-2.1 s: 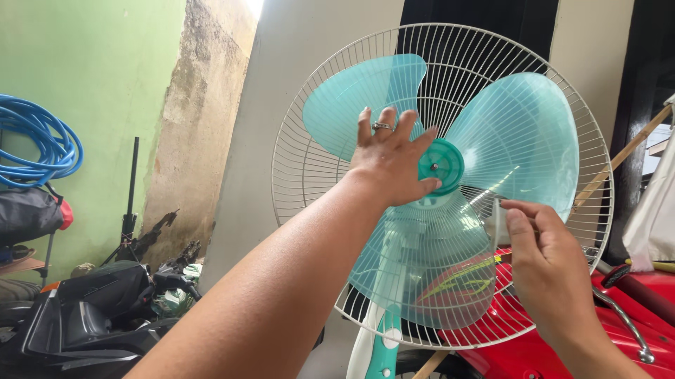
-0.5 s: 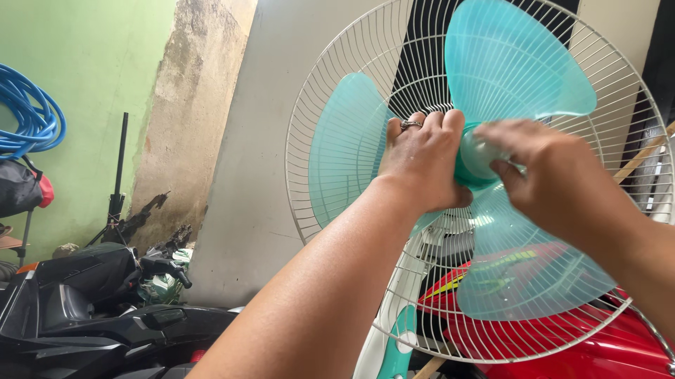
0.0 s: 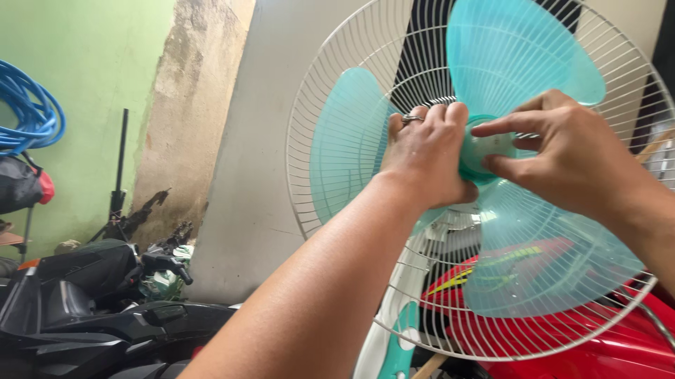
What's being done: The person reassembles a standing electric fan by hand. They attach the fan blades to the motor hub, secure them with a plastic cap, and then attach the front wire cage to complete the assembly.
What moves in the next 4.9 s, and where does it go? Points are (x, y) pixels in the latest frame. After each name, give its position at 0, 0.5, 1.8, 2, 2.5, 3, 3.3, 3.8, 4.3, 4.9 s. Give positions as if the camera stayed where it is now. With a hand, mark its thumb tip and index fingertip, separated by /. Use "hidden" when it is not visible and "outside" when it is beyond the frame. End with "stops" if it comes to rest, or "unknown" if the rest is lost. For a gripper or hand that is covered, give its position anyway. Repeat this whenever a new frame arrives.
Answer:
left hand: (468, 200)/(457, 126) (468, 200)/(453, 124) (468, 200)/(443, 130) (472, 204)/(442, 122) (472, 202)/(440, 126) (473, 203)/(443, 128) stops
right hand: (486, 165)/(483, 137) (496, 161)/(475, 133) (470, 163)/(460, 149) (463, 159)/(459, 124) (484, 162)/(462, 150) (478, 155)/(474, 129) (483, 160)/(461, 137) (489, 157)/(472, 118) (514, 143)/(484, 102) (471, 144)/(495, 119)

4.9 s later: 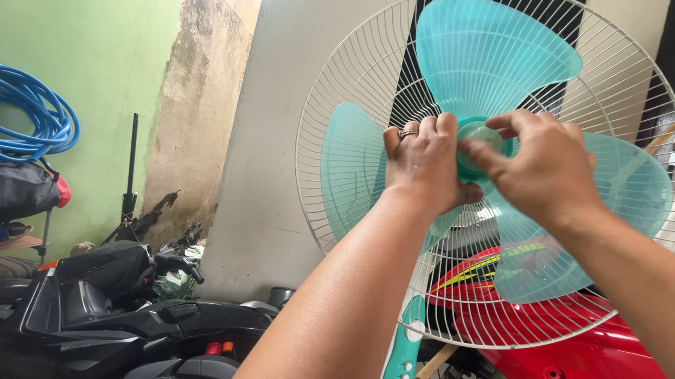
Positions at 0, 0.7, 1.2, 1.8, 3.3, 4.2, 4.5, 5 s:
left hand: (478, 203)/(447, 134) (479, 202)/(446, 132) (478, 202)/(446, 136) (482, 203)/(446, 136) (484, 201)/(440, 133) (489, 199)/(448, 133) stops
right hand: (474, 146)/(497, 122) (479, 163)/(475, 127) (462, 155)/(492, 128) (457, 140)/(514, 120) (457, 151)/(494, 126) (460, 140)/(505, 126) (464, 150)/(502, 130) (472, 158)/(487, 121)

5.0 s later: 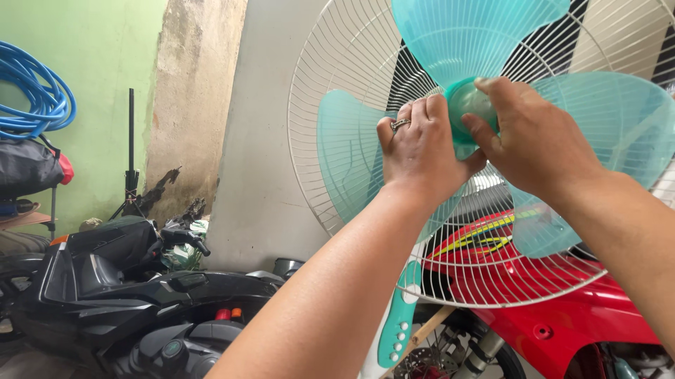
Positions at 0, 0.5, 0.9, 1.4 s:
teal three-blade fan propeller: (465, 117) (467, 124) (471, 125) (465, 135)
left hand: (486, 161)/(438, 99) (497, 176)/(432, 97) (489, 188)/(436, 99) (473, 222)/(440, 150)
right hand: (469, 121)/(485, 83) (499, 162)/(496, 96) (506, 179)/(500, 99) (507, 229)/(504, 168)

